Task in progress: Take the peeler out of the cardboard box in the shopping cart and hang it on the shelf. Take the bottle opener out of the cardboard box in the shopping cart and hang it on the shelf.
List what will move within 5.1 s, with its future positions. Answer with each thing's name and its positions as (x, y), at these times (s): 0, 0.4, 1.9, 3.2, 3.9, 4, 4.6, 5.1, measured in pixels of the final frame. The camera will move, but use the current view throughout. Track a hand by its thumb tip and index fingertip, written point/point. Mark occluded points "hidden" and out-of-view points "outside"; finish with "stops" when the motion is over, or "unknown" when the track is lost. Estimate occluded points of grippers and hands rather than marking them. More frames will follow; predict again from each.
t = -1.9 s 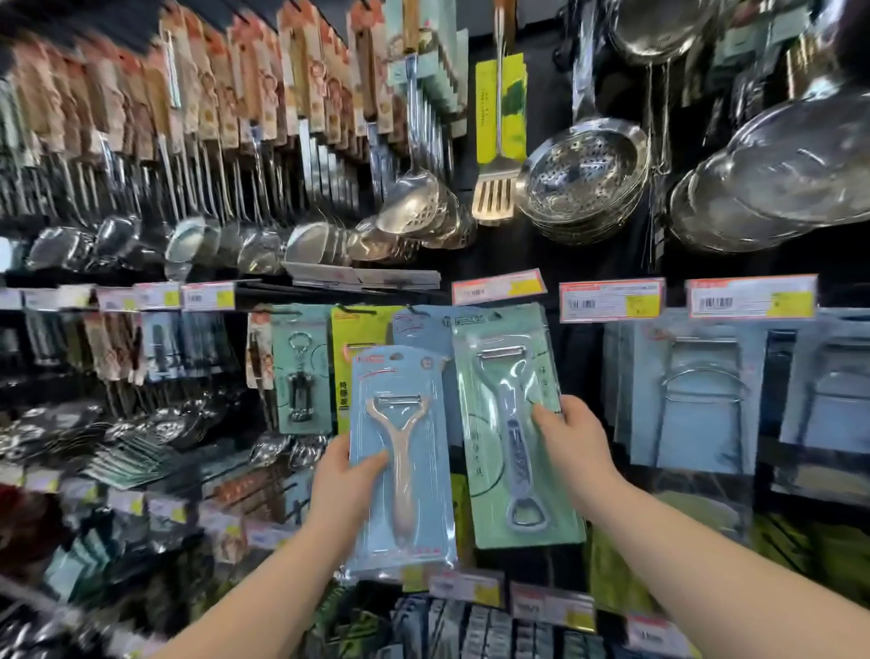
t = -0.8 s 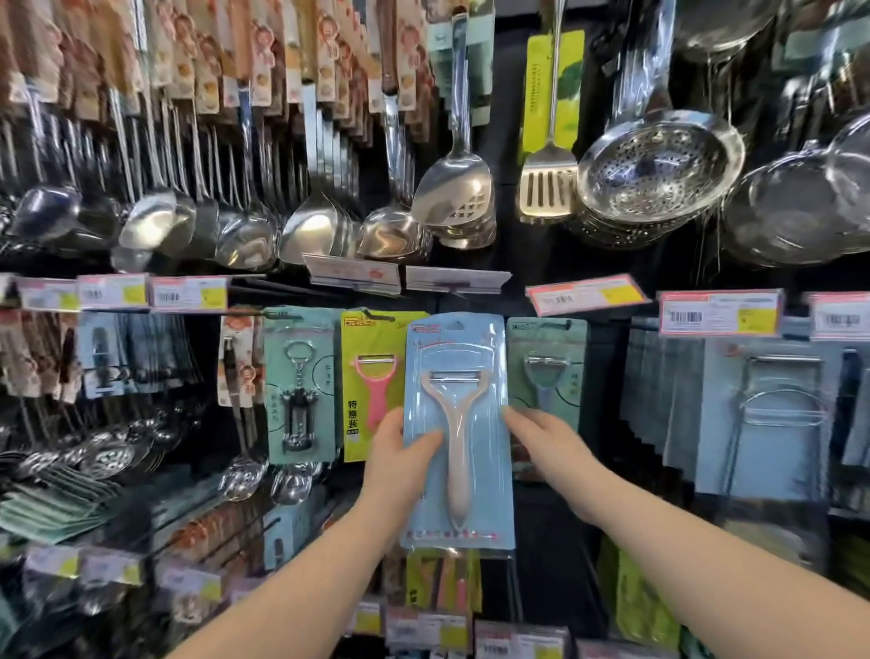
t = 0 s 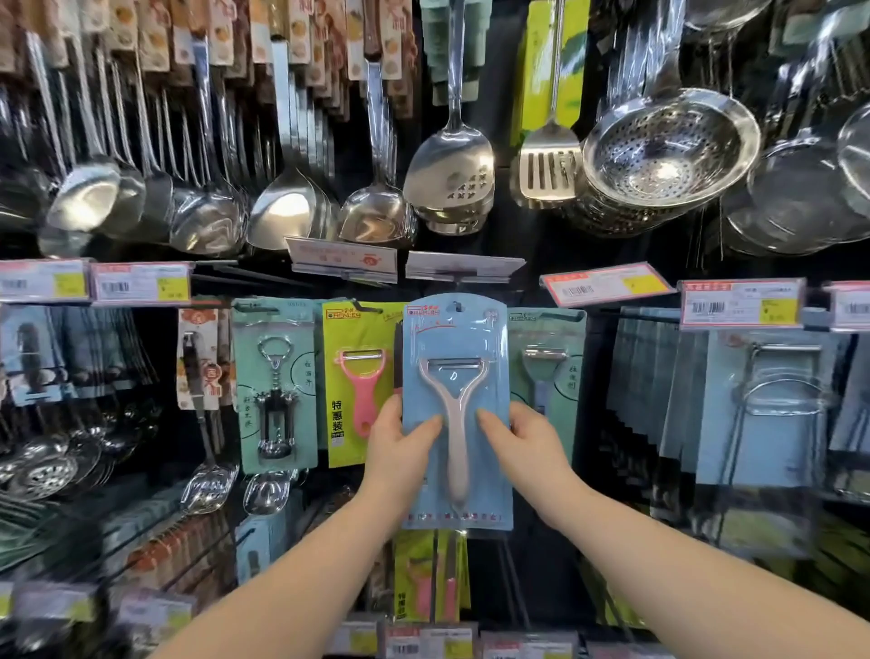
white peeler on blue card: (457, 412) (458, 410) (453, 395) stops
left hand: (438, 415)/(433, 393) (439, 409)/(435, 393) (793, 646)/(756, 535) unknown
right hand: (481, 405)/(482, 422) (482, 406)/(488, 432) outside unknown

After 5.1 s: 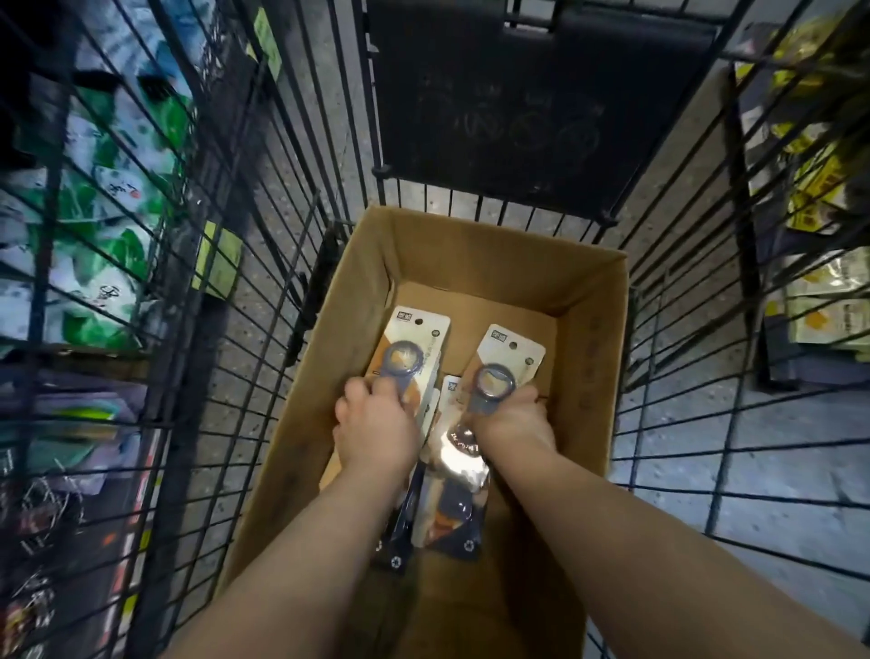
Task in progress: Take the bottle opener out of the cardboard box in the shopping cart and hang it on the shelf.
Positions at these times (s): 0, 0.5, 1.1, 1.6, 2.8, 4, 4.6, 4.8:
carded blue bottle opener: (491, 401) (491, 402) (212, 135) hidden hidden hidden hidden hidden
carded blue bottle opener: (397, 387) (402, 406) outside hidden hidden hidden hidden hidden
left hand: (406, 391)/(390, 385) (414, 428)/(391, 400) unknown
right hand: (476, 414)/(526, 391) (484, 394)/(507, 384) (224, 83)/outside unknown

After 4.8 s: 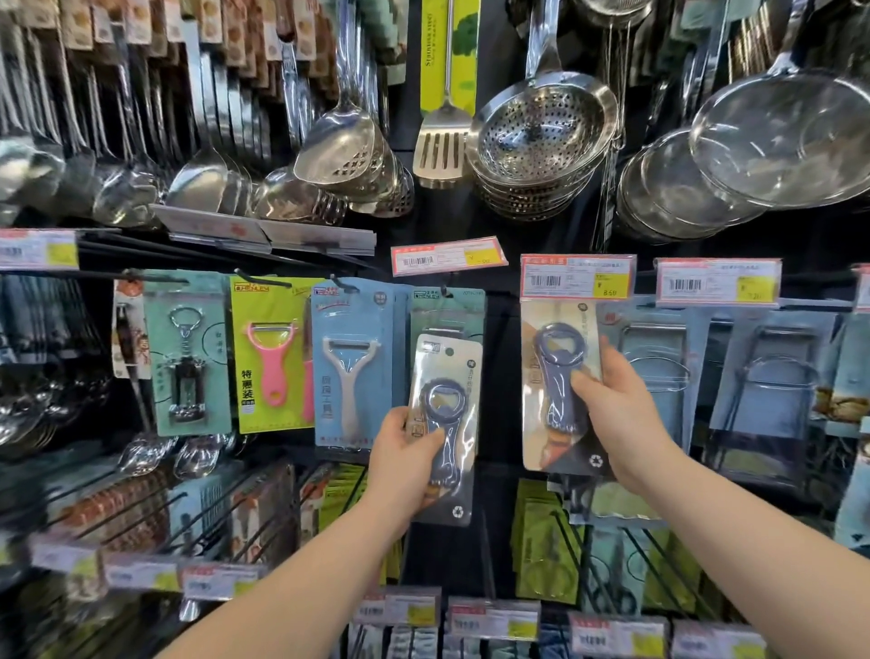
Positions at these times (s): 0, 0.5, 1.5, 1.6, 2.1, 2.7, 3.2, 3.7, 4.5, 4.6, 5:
carded blue bottle opener: (563, 380) (542, 366) hidden hidden hidden hidden (536, 358) stops
carded blue bottle opener: (443, 429) (451, 420) (548, 380) (546, 377) (556, 379) (534, 367) (536, 358) stops
left hand: (439, 427)/(430, 411) (447, 419)/(442, 404) (549, 375)/(540, 357) (549, 369)/(538, 355) (559, 373)/(545, 360) (532, 368)/(518, 355) (604, 475)/(580, 402) unknown
right hand: (570, 375)/(567, 336) (551, 357)/(556, 324) (563, 329)/(557, 354) (560, 327)/(562, 348) (568, 332)/(566, 355) (543, 341)/(550, 354) (652, 447)/(663, 402) unknown

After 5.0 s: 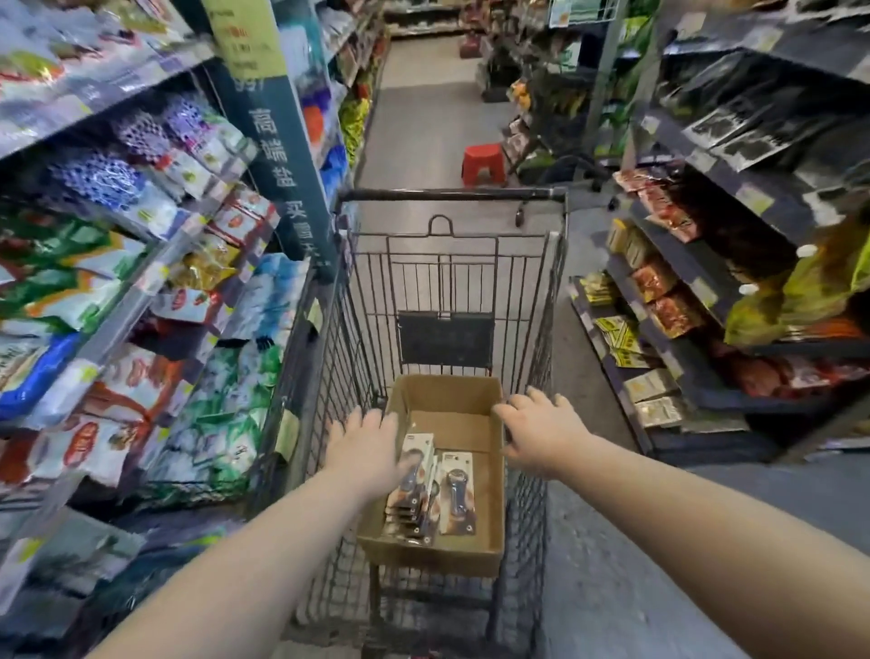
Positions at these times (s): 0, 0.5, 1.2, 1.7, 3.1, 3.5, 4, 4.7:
carded blue bottle opener: (457, 492) (457, 492) (458, 496) (461, 471) hidden hidden hidden hidden
left hand: (421, 449)/(393, 403) (415, 465)/(402, 448) (430, 471)/(403, 469) (421, 469)/(408, 461) unknown
right hand: (498, 439)/(492, 400) (461, 463)/(453, 445) (454, 488)/(473, 481) (455, 463)/(464, 455) unknown

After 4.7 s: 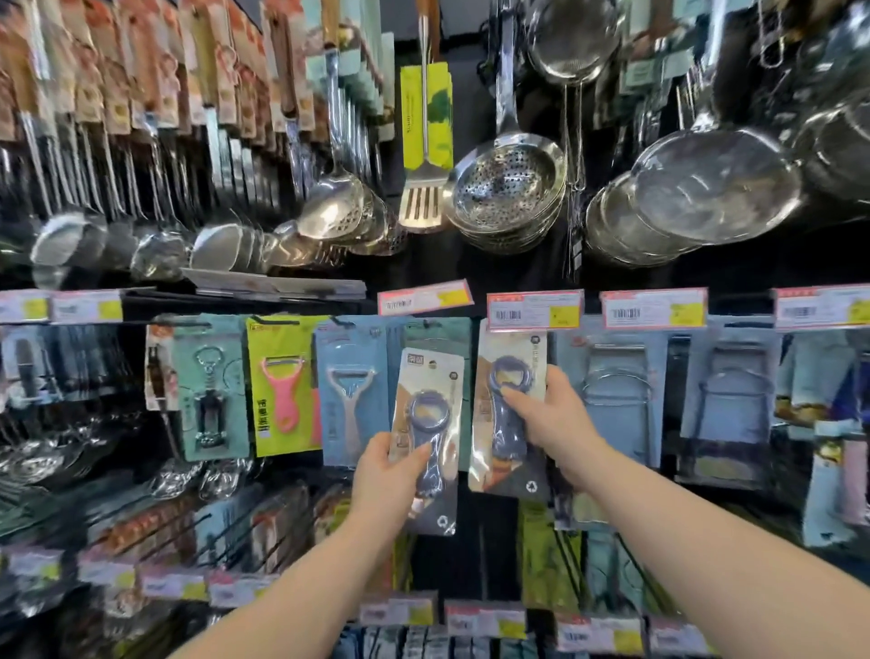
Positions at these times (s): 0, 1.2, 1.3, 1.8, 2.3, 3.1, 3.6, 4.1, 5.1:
carded blue bottle opener: (510, 410) (531, 400) (529, 399) (527, 393) hidden hidden hidden hidden hidden
carded blue bottle opener: (426, 440) (432, 433) (432, 433) (446, 426) (518, 420) (525, 390) (530, 399) (533, 404) (515, 387)
left hand: (429, 442)/(418, 445) (434, 435)/(425, 437) (434, 434)/(425, 436) (447, 429)/(437, 438) (512, 420)/(513, 425) (517, 386)/(520, 396) (523, 395)/(518, 413) (524, 397)/(522, 412) (506, 386)/(503, 389)
right hand: (502, 385)/(515, 373) (521, 373)/(530, 361) (517, 374)/(526, 362) (517, 395)/(536, 389) (525, 400)/(526, 407) (534, 367)/(532, 376) (538, 374)/(538, 384) (543, 379)/(536, 386) (524, 380)/(530, 384)

